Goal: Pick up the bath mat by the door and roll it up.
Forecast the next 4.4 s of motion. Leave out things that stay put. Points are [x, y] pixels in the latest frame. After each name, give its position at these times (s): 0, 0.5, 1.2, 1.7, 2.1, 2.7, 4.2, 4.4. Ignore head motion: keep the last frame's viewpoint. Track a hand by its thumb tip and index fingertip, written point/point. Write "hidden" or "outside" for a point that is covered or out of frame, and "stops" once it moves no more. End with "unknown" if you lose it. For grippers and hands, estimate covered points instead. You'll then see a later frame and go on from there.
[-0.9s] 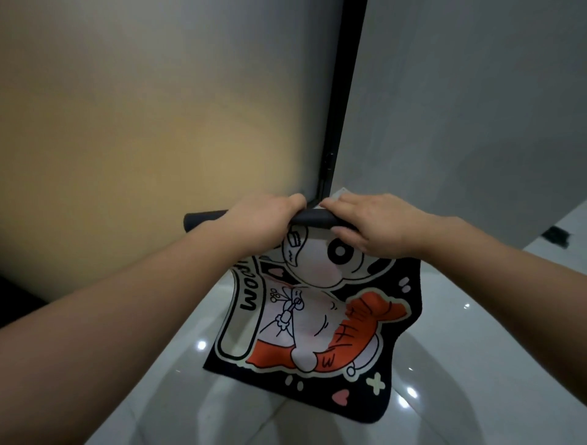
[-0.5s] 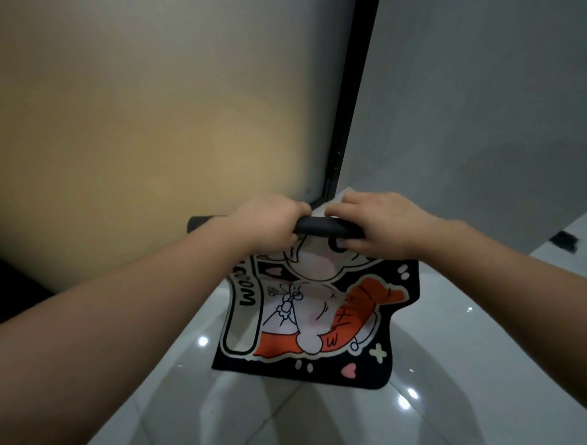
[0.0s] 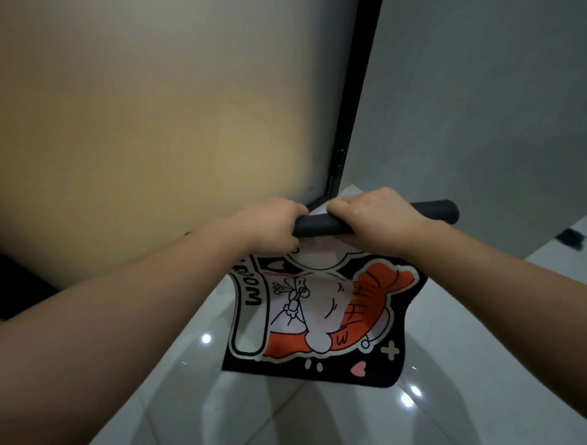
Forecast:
black cartoon-print bath mat: [319, 286] [321, 281] [320, 274] [314, 268] [300, 266] [296, 263] [301, 254] [302, 252]
left hand: [293, 238]/[301, 228] [299, 260]/[301, 239] [298, 259]/[300, 241] [299, 259]/[301, 236] [295, 238]/[301, 225] [291, 238]/[299, 224] [293, 271]/[294, 247] [291, 257]/[290, 232]
right hand: [333, 231]/[334, 215] [329, 230]/[332, 221] [334, 231]/[332, 224] [332, 236]/[331, 229] [335, 260]/[333, 245] [331, 268]/[327, 249] [325, 239]/[322, 231] [318, 261]/[317, 242]

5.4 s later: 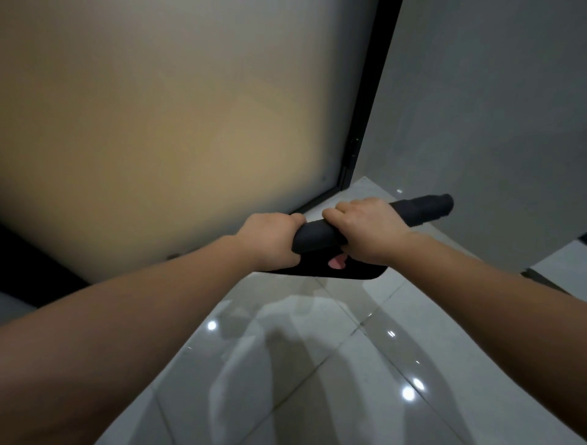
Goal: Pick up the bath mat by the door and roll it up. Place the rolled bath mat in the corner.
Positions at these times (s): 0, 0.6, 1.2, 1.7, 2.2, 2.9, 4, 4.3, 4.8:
black cartoon-print bath mat: [316, 240] [314, 242] [301, 242] [201, 306] outside outside outside outside outside
left hand: [297, 255]/[301, 233] [298, 260]/[303, 238] [287, 255]/[289, 238] [194, 322]/[194, 301] outside outside outside outside outside
right hand: [332, 255]/[334, 225] [339, 238]/[330, 226] [337, 246]/[324, 232] [273, 311]/[263, 291] [89, 379]/[76, 357] outside outside outside outside

